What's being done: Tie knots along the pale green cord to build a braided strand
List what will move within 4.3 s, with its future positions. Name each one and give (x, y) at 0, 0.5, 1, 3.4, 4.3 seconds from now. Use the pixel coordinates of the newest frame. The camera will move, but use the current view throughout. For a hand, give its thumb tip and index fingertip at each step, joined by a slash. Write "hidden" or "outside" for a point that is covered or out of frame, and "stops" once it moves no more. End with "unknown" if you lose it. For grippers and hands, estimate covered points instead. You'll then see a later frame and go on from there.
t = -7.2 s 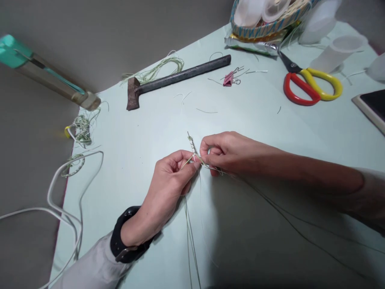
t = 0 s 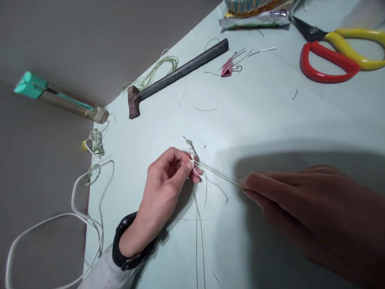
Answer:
left hand: (195, 161)/(192, 167) (196, 158)/(199, 164) (199, 161)/(201, 166) (199, 161)/(194, 174) (199, 162)/(194, 177)

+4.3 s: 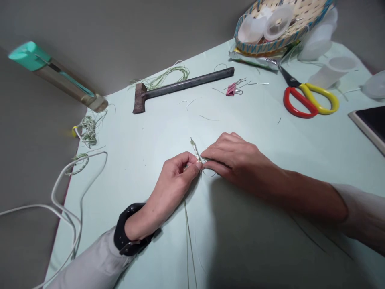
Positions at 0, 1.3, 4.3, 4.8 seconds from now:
pale green braided cord: (199, 159) (203, 157) (207, 157) (202, 161)
left hand: (205, 160)/(198, 173) (201, 167)/(207, 167) (170, 166)/(167, 172) (162, 154)/(160, 160)
right hand: (204, 161)/(203, 161) (213, 164)/(203, 157) unknown

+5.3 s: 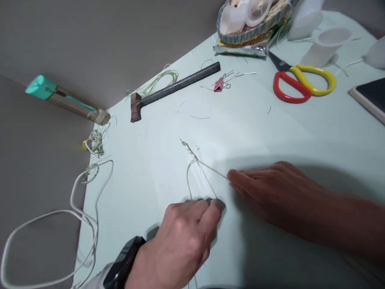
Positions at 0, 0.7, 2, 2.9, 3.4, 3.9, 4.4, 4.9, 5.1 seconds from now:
left hand: (206, 220)/(223, 217) (191, 154)/(193, 155) (195, 160)/(191, 161) (194, 161)/(192, 164) (192, 161)/(192, 162) (193, 159)/(192, 165) (195, 160)/(193, 160) stops
right hand: (255, 189)/(248, 198) (232, 188)/(244, 208) (231, 183)/(221, 184) (206, 160)/(199, 165) (208, 158)/(200, 164) (211, 164)/(202, 170) (209, 164)/(200, 170) (211, 164)/(202, 170) (213, 164)/(204, 170)

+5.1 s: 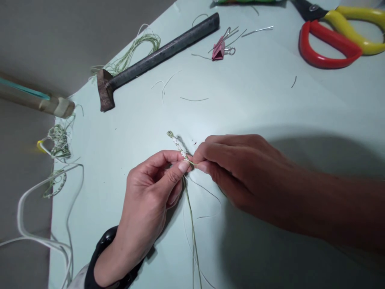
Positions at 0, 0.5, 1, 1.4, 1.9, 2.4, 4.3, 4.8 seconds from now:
left hand: (194, 163)/(190, 164) (193, 161)/(190, 163) (194, 159)/(192, 167) (197, 165)/(192, 175) (195, 170)/(193, 186) (193, 172)/(189, 189) (193, 164)/(191, 176) (190, 162)/(189, 175)
right hand: (218, 166)/(206, 175) (217, 166)/(210, 176) (222, 222)/(222, 229) (237, 221)/(225, 224) (249, 231)/(242, 231) (248, 288)/(223, 242) unknown

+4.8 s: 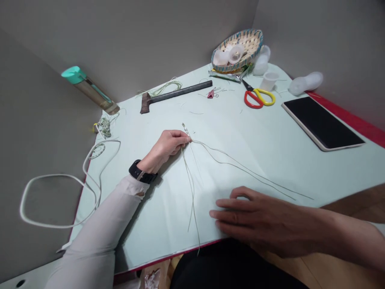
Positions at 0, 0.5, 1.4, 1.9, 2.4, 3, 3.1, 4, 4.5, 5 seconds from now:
left hand: (191, 139)/(190, 143) (193, 140)/(191, 143) (191, 197)/(204, 183) (191, 212)/(211, 197) (186, 195)/(207, 190) (181, 142)/(183, 143) (181, 141)/(183, 144) (185, 140)/(184, 142) (186, 140)/(189, 141) (191, 138)/(191, 144)
right hand: (245, 246)/(222, 233) (229, 239)/(201, 201) (249, 261)/(211, 214) (254, 245)/(221, 219) unknown

